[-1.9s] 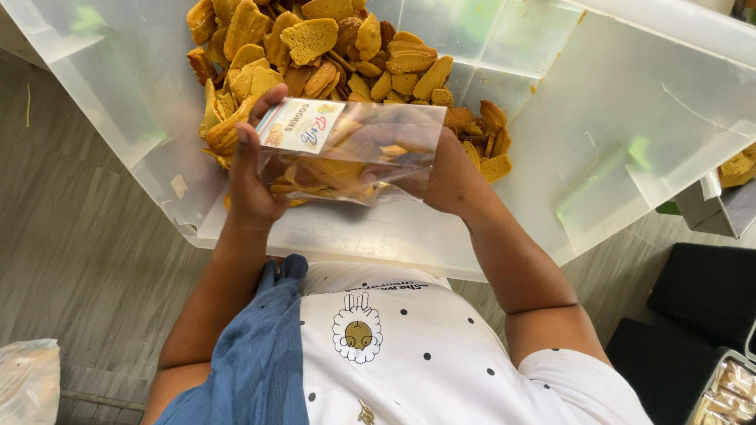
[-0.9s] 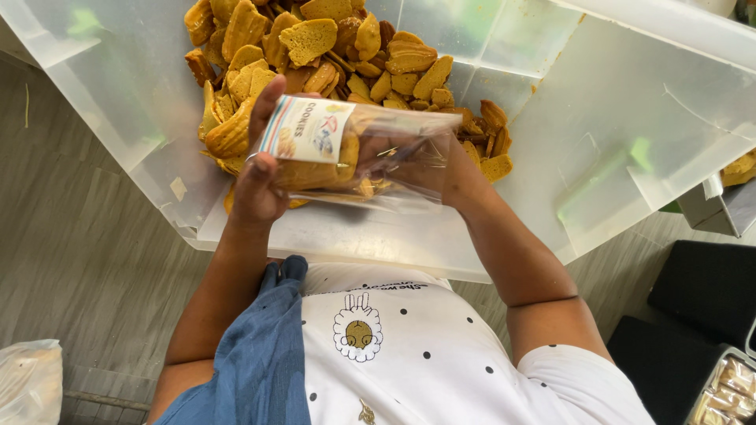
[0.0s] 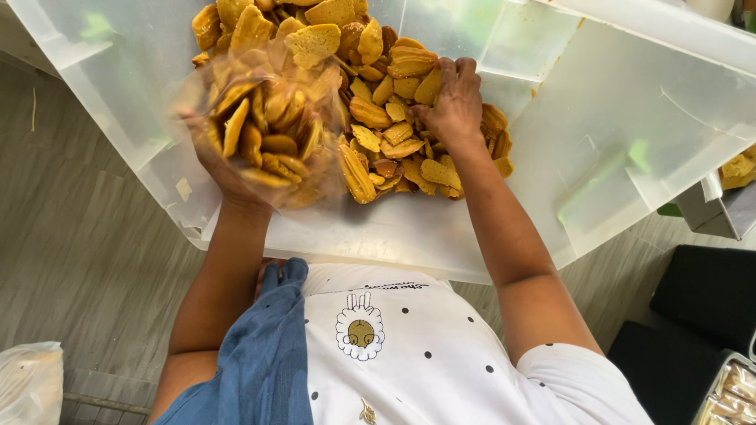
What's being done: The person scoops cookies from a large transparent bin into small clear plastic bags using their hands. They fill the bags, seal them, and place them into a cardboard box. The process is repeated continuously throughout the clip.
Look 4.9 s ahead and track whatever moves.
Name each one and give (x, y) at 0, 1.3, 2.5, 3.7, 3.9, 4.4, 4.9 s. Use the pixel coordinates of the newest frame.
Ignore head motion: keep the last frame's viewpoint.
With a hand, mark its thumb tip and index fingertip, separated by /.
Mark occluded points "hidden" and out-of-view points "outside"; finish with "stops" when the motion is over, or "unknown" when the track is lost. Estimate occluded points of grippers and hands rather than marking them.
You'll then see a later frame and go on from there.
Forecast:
clear plastic bag of cookies with label: (266, 128) outside outside stops
long ridged yellow cookie: (356, 174) (356, 174) (356, 174) (347, 179) (421, 173) hidden hidden
left hand: (173, 108)/(244, 72) (176, 122)/(211, 72) (161, 125)/(178, 108) (322, 180)/(340, 159) (376, 182)/(371, 162) (404, 168)/(371, 99) (200, 168)/(182, 154)
right hand: (415, 112)/(444, 62) outside outside (727, 52)/outside (601, 246)/(609, 182) outside outside

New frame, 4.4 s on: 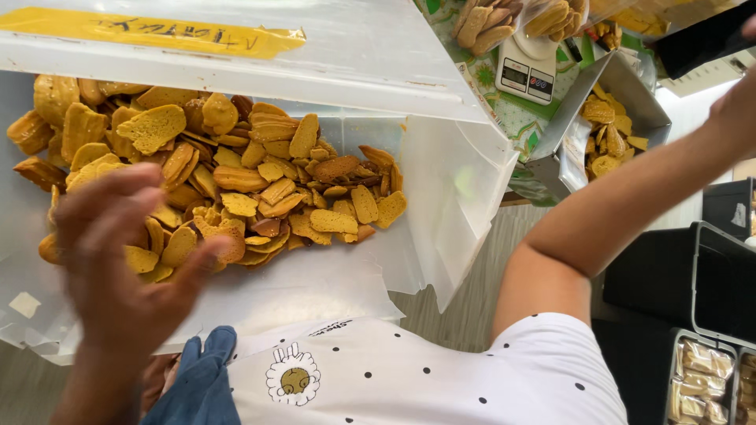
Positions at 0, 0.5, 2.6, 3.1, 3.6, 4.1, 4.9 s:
clear plastic bag of cookies with label: (553, 18) (553, 18) hidden (258, 246) (238, 236) (251, 216) (267, 233)
left hand: (231, 243)/(154, 198) (69, 276)/(48, 266) (254, 209)/(341, 193) (128, 209)/(232, 169) (144, 203)/(245, 170) (128, 209)/(183, 147) (164, 281)/(173, 150)
right hand: (643, 38)/(639, 22) outside unknown

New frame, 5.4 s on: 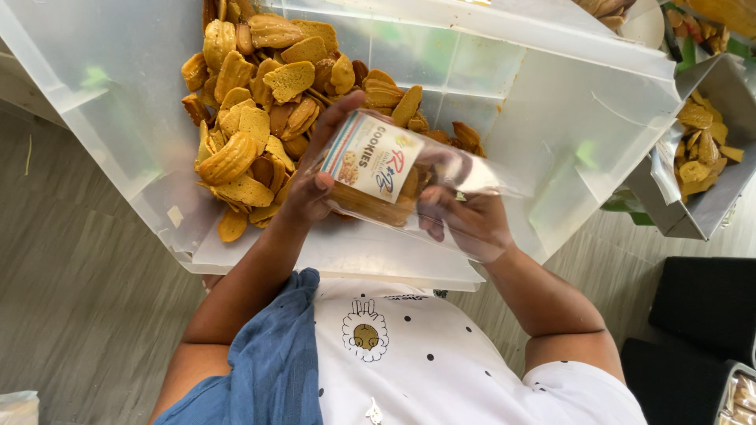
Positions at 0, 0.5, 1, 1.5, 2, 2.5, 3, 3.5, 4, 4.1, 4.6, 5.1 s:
clear plastic bag of cookies with label: (404, 177) (396, 191) (394, 179) (392, 186) (382, 197) (390, 197) (402, 236) (387, 225) (387, 217) (375, 206) (373, 203) (397, 193)
left hand: (330, 188)/(361, 95) (334, 195)/(359, 114) (305, 179)/(343, 102) (321, 202)/(342, 114) (302, 193)/(333, 119) (320, 197)/(348, 108) (349, 286)/(369, 177) (323, 243)/(310, 168) (309, 216)/(300, 147) (295, 206)/(289, 140) (290, 188)/(308, 126) (330, 186)/(341, 121)
right hand: (426, 190)/(419, 177) (413, 224)/(404, 202) (435, 211)/(439, 175) (420, 206)/(420, 170) (405, 221)/(403, 197) (423, 196)/(417, 193) (427, 209)/(410, 201) (425, 209)/(412, 211) (429, 210)/(409, 201) (440, 223)/(420, 204) (459, 225)/(436, 196) (417, 193)/(406, 165)

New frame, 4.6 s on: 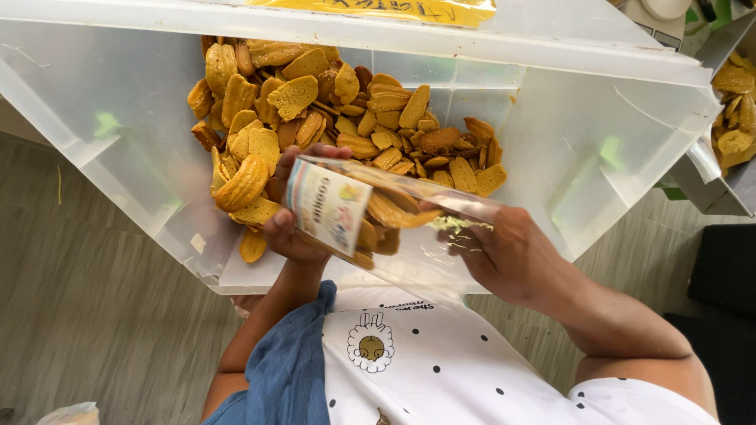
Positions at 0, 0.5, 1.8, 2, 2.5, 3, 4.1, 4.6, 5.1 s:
clear plastic bag of cookies with label: (372, 221) (397, 207) (377, 168) (371, 172) (384, 161) (389, 163) (409, 168) (409, 172) (422, 188)
left hand: (288, 215)/(299, 149) (326, 210)/(331, 138) (296, 155)/(380, 147) (294, 154)/(373, 145) (287, 153)/(375, 150) (288, 150)/(345, 124) (313, 162)/(331, 117) (325, 153)/(339, 121) (359, 169)/(360, 134)
right hand: (465, 232)/(437, 207) (418, 203)/(402, 176) (426, 179)/(434, 163) (434, 191)/(437, 160) (446, 183)/(440, 156) (486, 178)/(472, 168) (448, 195)/(451, 178) (435, 204)/(412, 200) (419, 213)/(381, 201)

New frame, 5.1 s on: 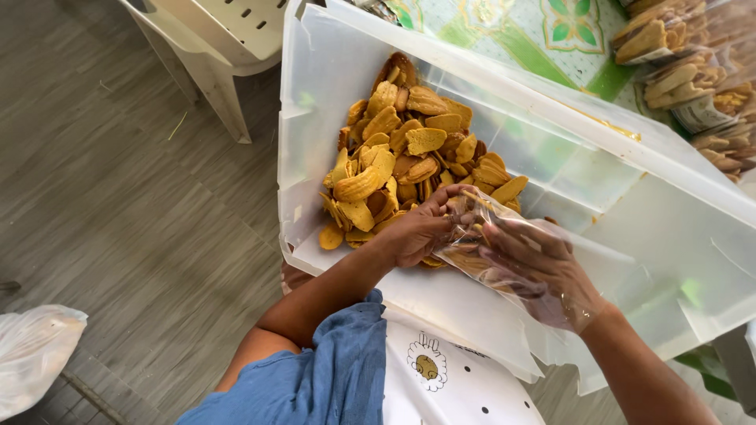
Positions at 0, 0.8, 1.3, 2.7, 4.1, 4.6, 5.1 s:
clear plastic bag of cookies with label: (514, 254) (499, 247) (507, 262) (513, 262) (517, 262) (504, 257) (496, 255)
left hand: (462, 215)/(471, 189) (452, 217)/(463, 191) (458, 226)/(470, 198) (456, 215)/(473, 187) (462, 239)/(475, 187) (435, 196)/(460, 188) (428, 236)/(448, 188)
right hand: (503, 273)/(482, 247) (506, 282)/(492, 274) (500, 293)/(470, 261) (506, 277)/(483, 266) (488, 275)/(472, 253) (491, 268)/(491, 259) (484, 270)/(476, 242)

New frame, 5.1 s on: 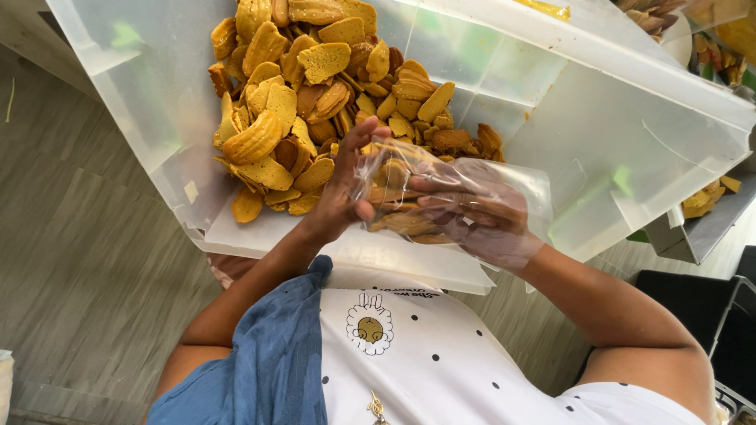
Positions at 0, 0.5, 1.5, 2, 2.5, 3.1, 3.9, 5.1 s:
clear plastic bag of cookies with label: (443, 198) (446, 192) (429, 181) (446, 182) (456, 186) (420, 147) (440, 165) (458, 157)
left hand: (360, 200)/(373, 130) (368, 190)/(368, 193) (333, 161)/(338, 163) (369, 192)/(364, 136) (381, 210)/(371, 112) (313, 122)/(371, 98) (359, 142)/(383, 104) (371, 131)/(444, 165)
right hand: (434, 214)/(419, 185) (450, 215)/(436, 198) (443, 200)/(436, 197) (443, 197)/(432, 170) (448, 194)/(439, 139) (484, 184)/(463, 153) (421, 199)/(423, 182) (536, 198)/(542, 182)

